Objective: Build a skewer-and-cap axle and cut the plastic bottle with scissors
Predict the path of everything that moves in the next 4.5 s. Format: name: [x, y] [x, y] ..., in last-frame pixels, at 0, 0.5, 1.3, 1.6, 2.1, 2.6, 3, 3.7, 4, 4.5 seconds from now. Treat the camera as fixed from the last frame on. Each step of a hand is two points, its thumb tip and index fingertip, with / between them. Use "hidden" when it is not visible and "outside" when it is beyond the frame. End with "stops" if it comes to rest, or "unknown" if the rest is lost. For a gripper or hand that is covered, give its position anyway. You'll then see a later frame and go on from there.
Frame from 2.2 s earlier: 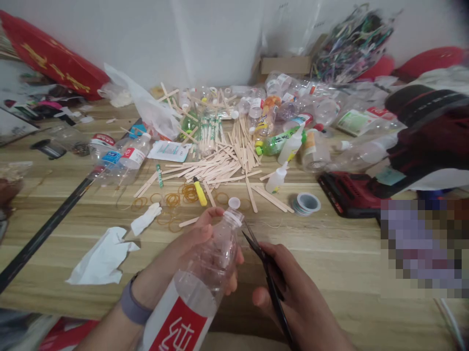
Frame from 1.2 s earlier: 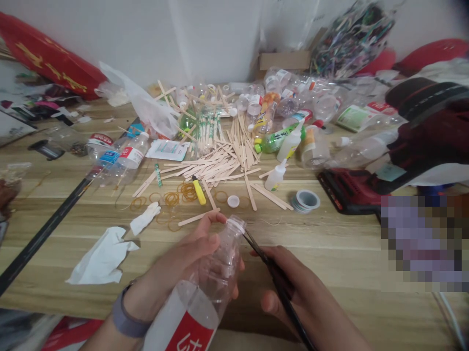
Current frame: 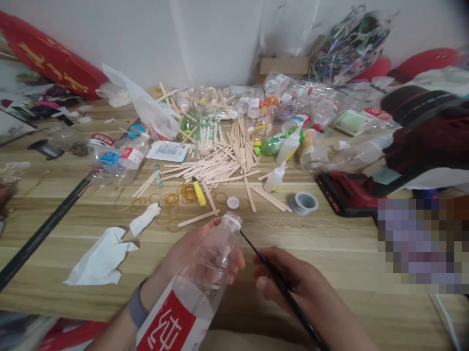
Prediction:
clear plastic bottle with red and white label: [191, 291] [196, 310] [184, 296] [184, 297] [198, 291] [201, 292] [217, 315] [189, 297] [180, 303] [182, 315]
black scissors: [277, 281] [277, 265] [269, 280] [267, 280] [265, 286] [271, 293] [275, 298] [271, 299] [267, 293] [267, 293]
thin white plastic bottle ring: [232, 221] [243, 252] [223, 228] [224, 231] [231, 235] [232, 241] [248, 283] [221, 246] [219, 242] [225, 245]
left hand: [207, 223]/[232, 238] [235, 253]/[245, 264] [221, 221]/[231, 248] [221, 222]/[231, 249] [228, 227]/[235, 260] [229, 232]/[235, 264] [247, 266]/[247, 293] [225, 247]/[226, 253] [223, 239]/[226, 251] [228, 237]/[235, 253]
right hand: [254, 278]/[252, 269] [246, 258]/[252, 246] [249, 279]/[252, 257] [247, 291]/[248, 263] [246, 294]/[246, 276] [247, 303]/[252, 292] [248, 317]/[253, 299] [242, 310]/[247, 287] [246, 307]/[246, 268] [244, 302]/[248, 266]

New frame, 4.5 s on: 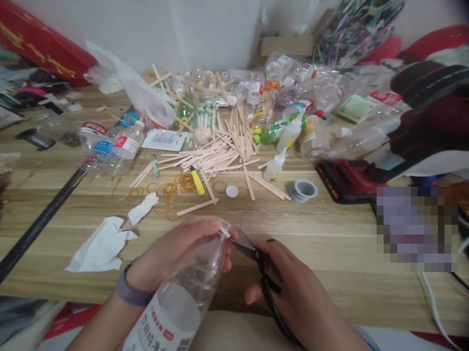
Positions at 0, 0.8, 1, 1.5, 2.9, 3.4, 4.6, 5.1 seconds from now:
left hand: [227, 223]/[234, 239] [226, 222]/[222, 244] [228, 226]/[215, 246] [223, 223]/[220, 244] [222, 214]/[229, 237] [226, 219]/[227, 239] [217, 215]/[226, 234] [225, 218]/[231, 249]
right hand: [243, 284]/[246, 251] [236, 283]/[243, 273] [235, 284]/[241, 283] [249, 279]/[239, 287] [237, 272]/[239, 261] [242, 270]/[246, 256] [244, 270]/[245, 251] [244, 272]/[246, 272]

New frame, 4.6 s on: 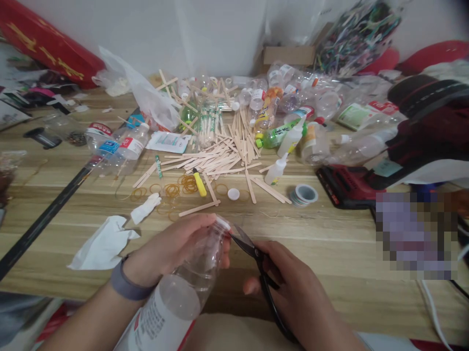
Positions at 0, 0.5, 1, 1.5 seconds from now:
clear plastic bottle with red and white label: [180, 292] [184, 295] [180, 300] [182, 305]
black scissors: [267, 273] [269, 277] [274, 280] [273, 288]
thin white plastic bottle ring: [223, 224] [227, 228] [226, 237] [228, 246]
left hand: [220, 216]/[228, 235] [228, 219]/[233, 249] [224, 228]/[230, 252] [225, 232]/[235, 262]
right hand: [245, 272]/[246, 253] [245, 273]/[246, 273] [251, 285]/[251, 261] [250, 287]/[243, 264]

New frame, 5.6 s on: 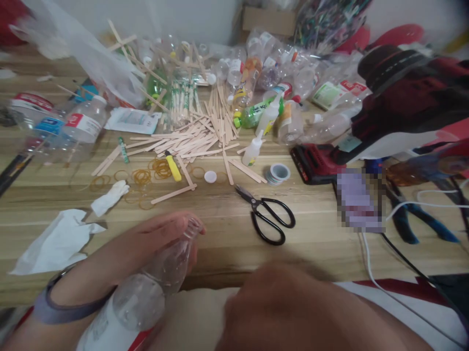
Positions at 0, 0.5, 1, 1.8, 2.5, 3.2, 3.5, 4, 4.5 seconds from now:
clear plastic bottle with red and white label: [143, 294] [124, 222] [153, 232] [179, 111] [213, 108] stops
black scissors: [265, 212] [265, 212] [265, 212] [265, 212] [265, 212] [265, 212] [262, 212] [260, 212] [289, 205]
white bottle cap: [210, 176] [210, 176] [210, 176] [216, 190] [244, 196] [232, 228] [224, 214] [215, 198] [233, 216]
left hand: [189, 219]/[201, 234] [94, 124]/[130, 146] [136, 166]/[172, 177] [203, 134]/[179, 103] [216, 136]/[196, 110] [234, 237]/[234, 222] [224, 223]/[225, 212] [217, 203]/[217, 197] [235, 222]/[236, 207]

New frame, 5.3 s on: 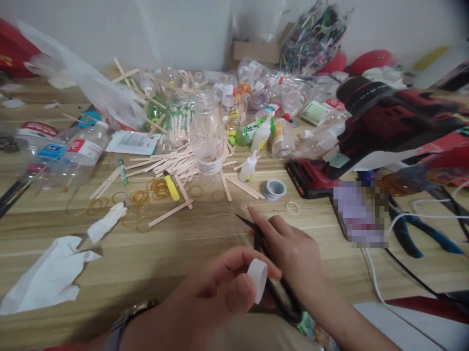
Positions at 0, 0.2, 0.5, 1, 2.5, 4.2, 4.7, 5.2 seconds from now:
black scissors: [270, 261] [320, 222] [288, 191] [224, 215] [216, 221] hidden hidden [203, 228]
white bottle cap: [256, 280] [230, 241] [221, 230] stops
left hand: [248, 278]/[274, 279] [235, 251]/[236, 238] [219, 236]/[225, 228] [193, 228]/[208, 217] [178, 219]/[191, 209] [155, 210]/[157, 196] stops
right hand: [267, 227]/[250, 208] [276, 217]/[264, 212] [263, 213]/[273, 224] [235, 225]/[245, 226] [241, 220]/[243, 229] unknown

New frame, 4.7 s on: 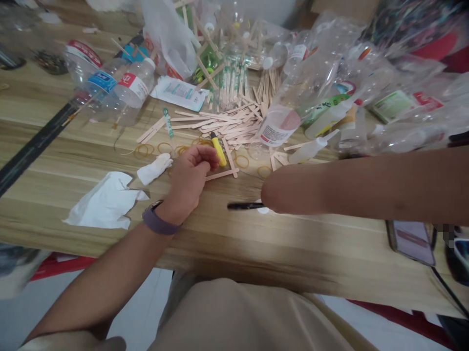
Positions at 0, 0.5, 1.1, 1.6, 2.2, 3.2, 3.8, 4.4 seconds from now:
black scissors: hidden [253, 199] [308, 203] [307, 213] [306, 223] [261, 220] [311, 213] [295, 214]
white bottle cap: [263, 209] [263, 209] [246, 194] [243, 204] [242, 210] [235, 205] [232, 194] [240, 193]
left hand: [210, 170]/[215, 155] [212, 167]/[217, 156] [266, 203]/[262, 185] [269, 210]/[264, 204] [267, 218]/[263, 210] [257, 196]/[269, 209] [254, 194]/[252, 187] [261, 192]/[260, 201]

